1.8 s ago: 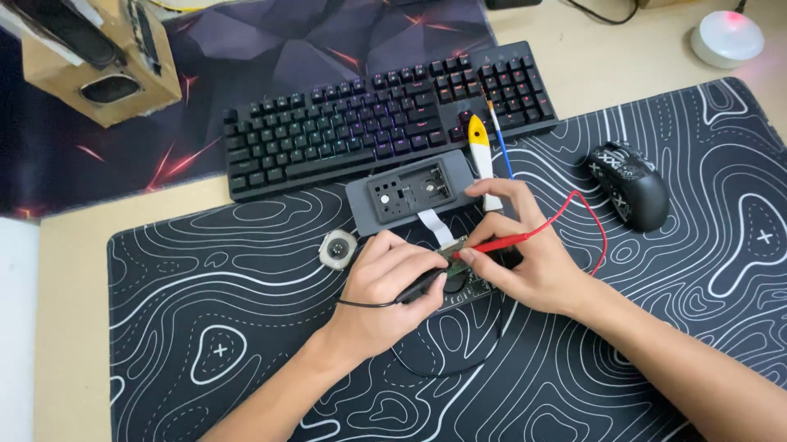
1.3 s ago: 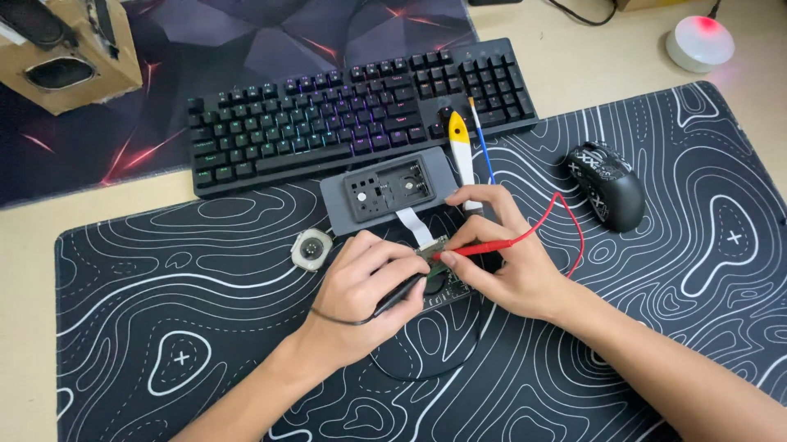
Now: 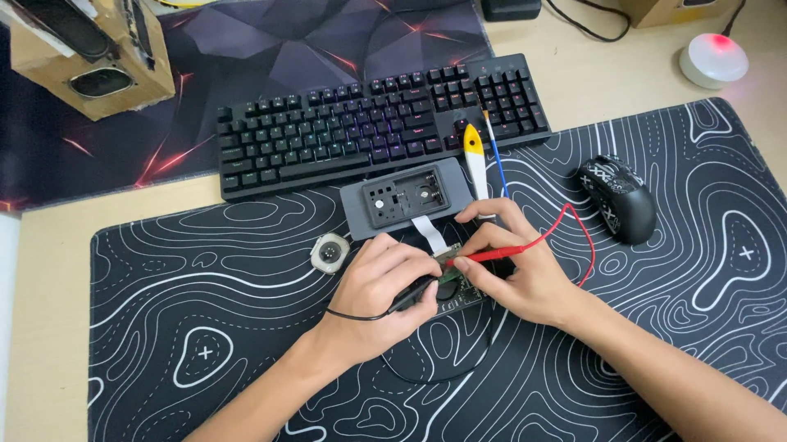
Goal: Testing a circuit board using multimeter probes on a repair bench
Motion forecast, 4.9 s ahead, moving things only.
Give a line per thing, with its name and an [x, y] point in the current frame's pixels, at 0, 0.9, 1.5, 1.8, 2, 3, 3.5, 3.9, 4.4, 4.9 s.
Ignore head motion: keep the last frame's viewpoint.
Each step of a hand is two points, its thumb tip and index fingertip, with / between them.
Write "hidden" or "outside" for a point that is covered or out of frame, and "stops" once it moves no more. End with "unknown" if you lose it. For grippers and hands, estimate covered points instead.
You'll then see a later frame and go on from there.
red multimeter probe: [488, 255] [490, 253] [492, 251] [491, 252] [492, 253] [491, 253] [490, 253] [490, 253] [503, 244] [589, 173]
right hand: [460, 262]/[461, 260] [460, 259]/[460, 257] [460, 258]/[462, 257] [461, 259]/[460, 259] [461, 260]/[462, 258] [461, 260]/[461, 258] [461, 260]/[461, 258] [459, 261]/[460, 258] [472, 250]/[474, 250] [558, 176]/[562, 177]

